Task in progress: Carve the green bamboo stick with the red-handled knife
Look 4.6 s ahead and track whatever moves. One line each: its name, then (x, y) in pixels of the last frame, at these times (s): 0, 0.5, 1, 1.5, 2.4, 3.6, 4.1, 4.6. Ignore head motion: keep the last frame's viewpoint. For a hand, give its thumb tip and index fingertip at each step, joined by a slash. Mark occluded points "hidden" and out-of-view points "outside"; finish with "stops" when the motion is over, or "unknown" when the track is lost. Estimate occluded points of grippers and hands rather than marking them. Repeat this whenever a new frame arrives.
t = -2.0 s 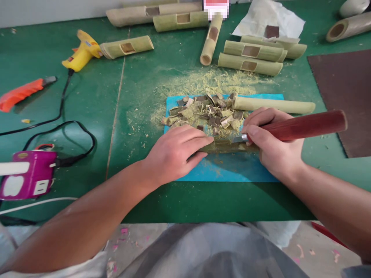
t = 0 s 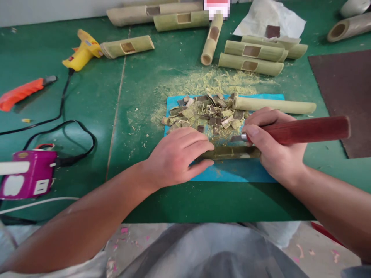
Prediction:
red-handled carving knife: (293, 132) (292, 136) (297, 139) (287, 137) (276, 141) (297, 132) (299, 130) (295, 129)
left hand: (213, 160)/(212, 150) (212, 161)/(212, 153) (210, 156)/(217, 151) (210, 153)/(215, 151) stops
right hand: (244, 127)/(248, 136) (243, 132)/(247, 142) (245, 135)/(247, 144) (238, 139)/(242, 148) (229, 153)/(237, 149) (246, 134)/(251, 143) (250, 130)/(253, 140) (246, 129)/(250, 139)

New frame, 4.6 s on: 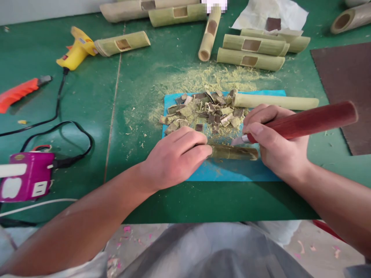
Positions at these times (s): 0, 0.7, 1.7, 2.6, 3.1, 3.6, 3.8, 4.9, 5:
red-handled carving knife: (297, 126) (294, 128) (295, 130) (272, 138) (268, 139) (268, 143) (268, 143) (270, 151) (272, 152)
right hand: (246, 127)/(250, 137) (242, 130)/(248, 139) (243, 130)/(248, 140) (224, 151)/(234, 143) (221, 151)/(232, 143) (221, 156)/(231, 150) (220, 158)/(231, 150) (223, 156)/(232, 156) (225, 156)/(234, 157)

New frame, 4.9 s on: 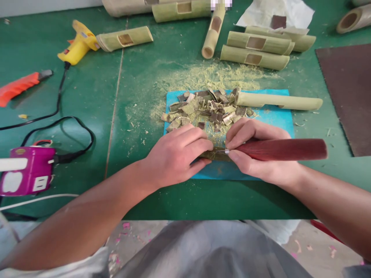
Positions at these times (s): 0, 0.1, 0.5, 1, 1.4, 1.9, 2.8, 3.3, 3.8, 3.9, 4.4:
red-handled carving knife: (274, 150) (275, 151) (304, 147) (286, 147) (287, 148) (284, 147) (289, 149) (292, 152) (301, 150) (292, 152) (301, 147)
right hand: (226, 154)/(235, 154) (228, 154)/(237, 155) (245, 144)/(257, 153) (232, 152)/(241, 152) (233, 156)/(241, 155) (230, 156)/(239, 154) (235, 154)/(243, 154) (231, 157)/(244, 159) (241, 150)/(246, 155) (235, 155)/(243, 157) (242, 145)/(249, 155)

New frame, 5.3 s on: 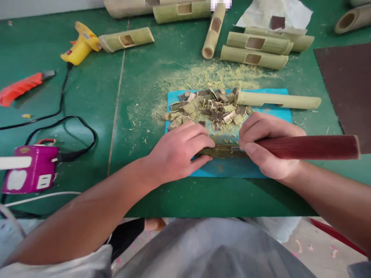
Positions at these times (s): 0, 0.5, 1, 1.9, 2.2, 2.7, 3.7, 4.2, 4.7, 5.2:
red-handled carving knife: (297, 148) (297, 141) (304, 141) (299, 141) (306, 142) (295, 143) (300, 141) (301, 137) (300, 142) (296, 140)
right hand: (239, 146)/(247, 154) (242, 141)/(247, 149) (248, 138)/(252, 148) (242, 140)/(246, 148) (249, 138)/(251, 148) (240, 141)/(244, 150) (243, 138)/(246, 148) (245, 135)/(248, 147) (241, 139)/(243, 151) (240, 137)/(243, 148)

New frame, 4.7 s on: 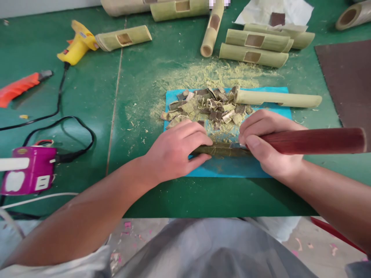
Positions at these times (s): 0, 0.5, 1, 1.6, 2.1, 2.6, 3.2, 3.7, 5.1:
red-handled carving knife: (300, 141) (297, 140) (298, 139) (299, 142) (299, 140) (295, 140) (227, 167) hidden (181, 154)
left hand: (211, 153)/(210, 145) (210, 153)/(209, 145) (210, 153)/(209, 145) (210, 153)/(209, 145) (210, 153)/(209, 145) (211, 152)/(210, 144) (233, 191)/(235, 154) unknown
right hand: (240, 139)/(243, 151) (239, 137)/(242, 148) (242, 136)/(244, 149) (241, 139)/(243, 151) (241, 139)/(244, 151) (236, 138)/(239, 146) (227, 135)/(224, 130) (231, 146)/(243, 120) (232, 152)/(231, 153)

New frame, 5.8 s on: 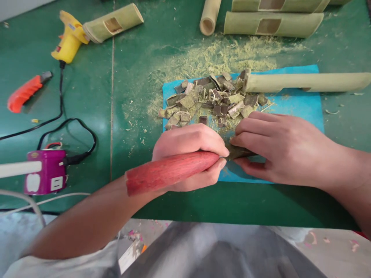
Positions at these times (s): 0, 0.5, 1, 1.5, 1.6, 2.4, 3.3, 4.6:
red-handled carving knife: (180, 168) (177, 163) (177, 165) (170, 163) (174, 163) (155, 165) (149, 172) (157, 165)
left hand: (225, 158)/(232, 162) (223, 156)/(227, 158) (224, 157)/(229, 161) (217, 152)/(223, 156) (219, 153)/(224, 157) (211, 152)/(215, 159) (204, 156)/(208, 163) (210, 154)/(212, 161)

